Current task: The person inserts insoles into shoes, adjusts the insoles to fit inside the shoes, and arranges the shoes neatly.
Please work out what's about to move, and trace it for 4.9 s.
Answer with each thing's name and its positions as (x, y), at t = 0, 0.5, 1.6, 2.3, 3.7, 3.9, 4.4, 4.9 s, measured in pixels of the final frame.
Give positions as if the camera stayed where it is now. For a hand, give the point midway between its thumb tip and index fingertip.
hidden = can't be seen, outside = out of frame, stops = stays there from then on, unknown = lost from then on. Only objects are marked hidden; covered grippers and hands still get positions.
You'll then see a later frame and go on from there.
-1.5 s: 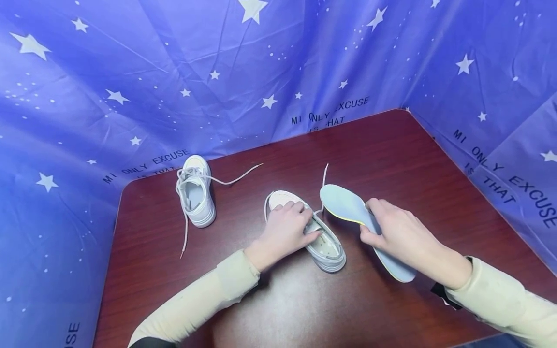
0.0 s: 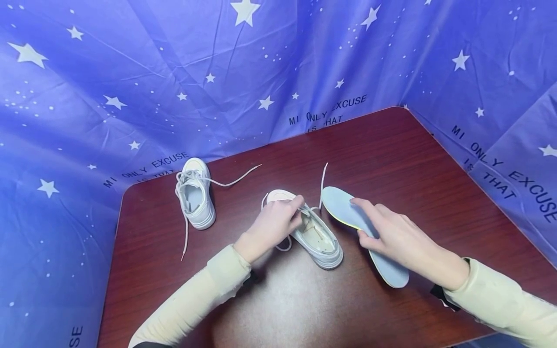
light blue insole: (366, 233) (365, 235) (365, 237) (359, 248) (336, 244) (335, 244) (333, 242) (328, 237)
right hand: (366, 217) (366, 225) (364, 220) (357, 234) (333, 234) (333, 237) (350, 243) (341, 240)

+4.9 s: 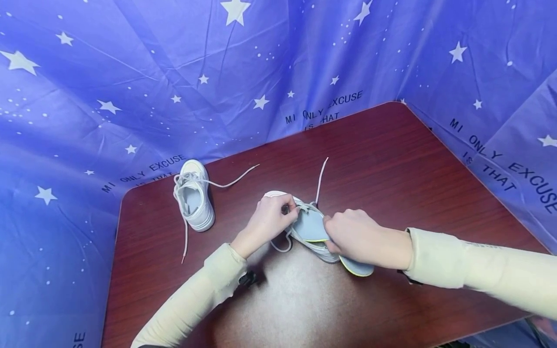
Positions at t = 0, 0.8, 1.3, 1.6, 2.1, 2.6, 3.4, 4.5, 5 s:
light blue insole: (326, 236) (317, 233) (312, 230) (311, 228) (308, 229) (307, 228) (304, 224) stops
right hand: (340, 238) (347, 256) (350, 253) (346, 251) (333, 247) (329, 243) (327, 231) (326, 236) (327, 231)

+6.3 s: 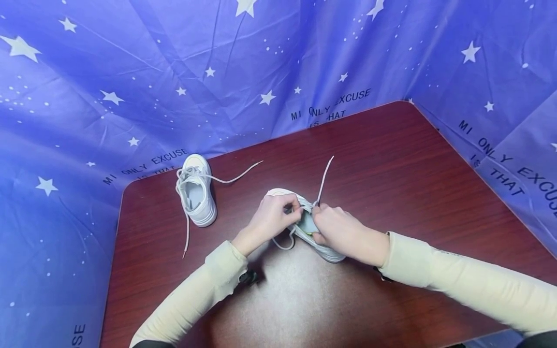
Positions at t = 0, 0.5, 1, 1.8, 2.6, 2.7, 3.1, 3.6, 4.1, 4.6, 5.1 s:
right hand: (326, 225) (338, 235) (344, 252) (348, 244) (346, 248) (345, 248) (343, 256) (346, 257) (333, 252) (334, 250) (340, 257)

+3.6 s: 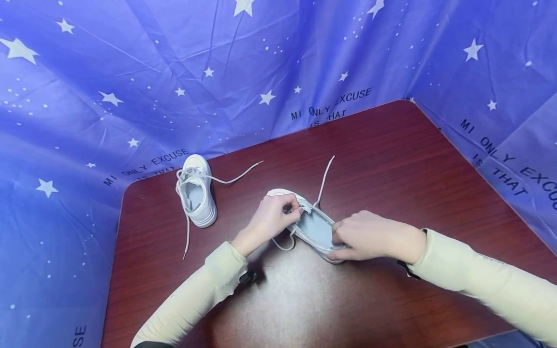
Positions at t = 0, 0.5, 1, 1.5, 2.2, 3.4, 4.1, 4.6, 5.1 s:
left hand: (305, 213) (304, 213) (305, 214) (304, 214) (304, 213) (297, 207) (300, 224) stops
right hand: (347, 258) (334, 253) (335, 251) (341, 258) (342, 260) (329, 257) (339, 244) (337, 234) (332, 223)

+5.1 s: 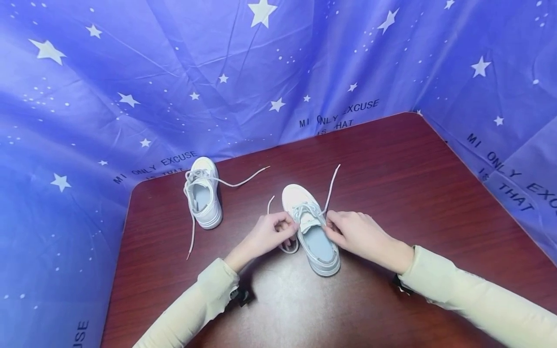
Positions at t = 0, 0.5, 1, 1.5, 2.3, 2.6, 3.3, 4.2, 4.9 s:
left hand: (304, 230) (305, 228) (310, 227) (308, 224) (303, 214) (304, 215) (304, 215) (307, 220) (277, 223)
right hand: (338, 230) (334, 226) (335, 226) (340, 228) (330, 229) (327, 251) (323, 254) (336, 222) (335, 223)

